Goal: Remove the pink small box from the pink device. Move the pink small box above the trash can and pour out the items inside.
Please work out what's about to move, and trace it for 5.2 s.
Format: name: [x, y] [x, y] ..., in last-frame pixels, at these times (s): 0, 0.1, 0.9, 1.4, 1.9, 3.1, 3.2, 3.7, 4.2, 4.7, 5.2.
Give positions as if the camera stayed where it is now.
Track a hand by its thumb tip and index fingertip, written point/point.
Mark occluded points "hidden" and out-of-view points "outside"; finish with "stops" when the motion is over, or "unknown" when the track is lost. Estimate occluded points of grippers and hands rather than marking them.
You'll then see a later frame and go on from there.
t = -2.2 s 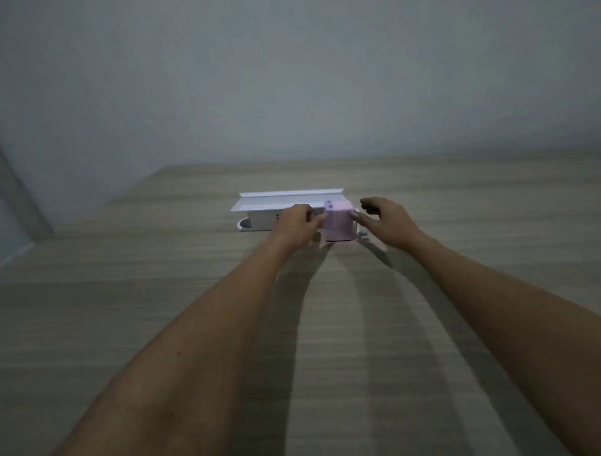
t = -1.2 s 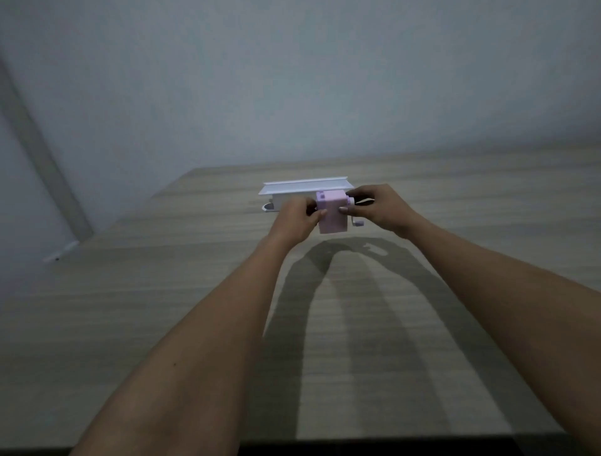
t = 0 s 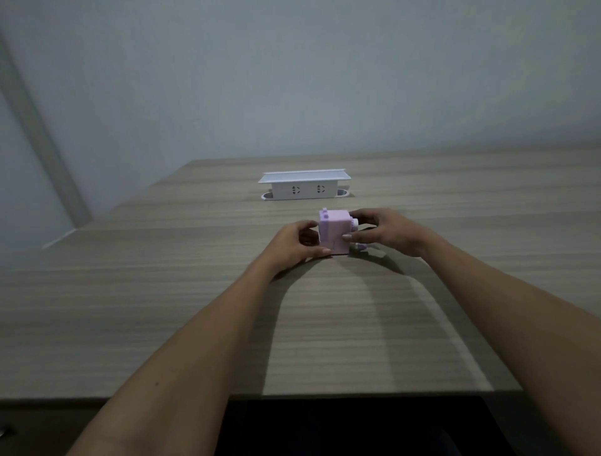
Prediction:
small pink shavings box: hidden [317, 241] [309, 186] [382, 160] [509, 171] outside outside outside outside outside outside
left hand: [328, 255]/[321, 228] [324, 255]/[312, 226] [303, 202]/[292, 180] [370, 180]/[364, 150] [492, 193]/[485, 161] outside outside outside outside outside outside
right hand: [348, 239]/[342, 218] [348, 239]/[342, 219] [342, 195]/[345, 176] [396, 173]/[393, 151] [530, 186]/[525, 160] outside outside outside outside outside outside

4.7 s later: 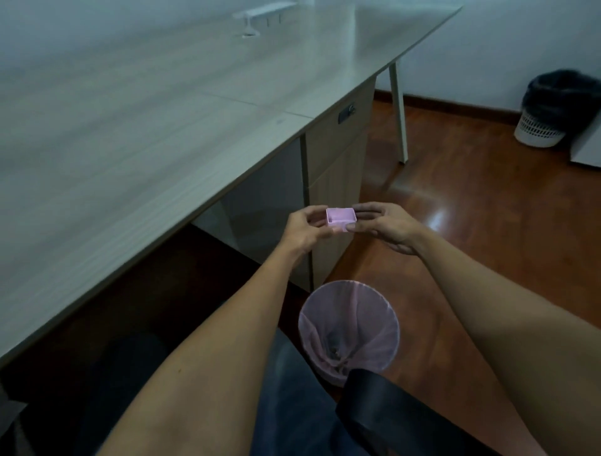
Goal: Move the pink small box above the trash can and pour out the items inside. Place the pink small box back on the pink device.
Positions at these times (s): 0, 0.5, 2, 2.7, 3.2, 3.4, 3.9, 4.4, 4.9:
small pink shavings box: [341, 219] [330, 106] outside outside outside outside hidden hidden hidden
left hand: [341, 233]/[328, 212] [326, 126]/[310, 101] outside outside outside outside outside outside outside
right hand: [349, 231]/[348, 210] [341, 125]/[340, 97] outside outside outside outside outside outside outside

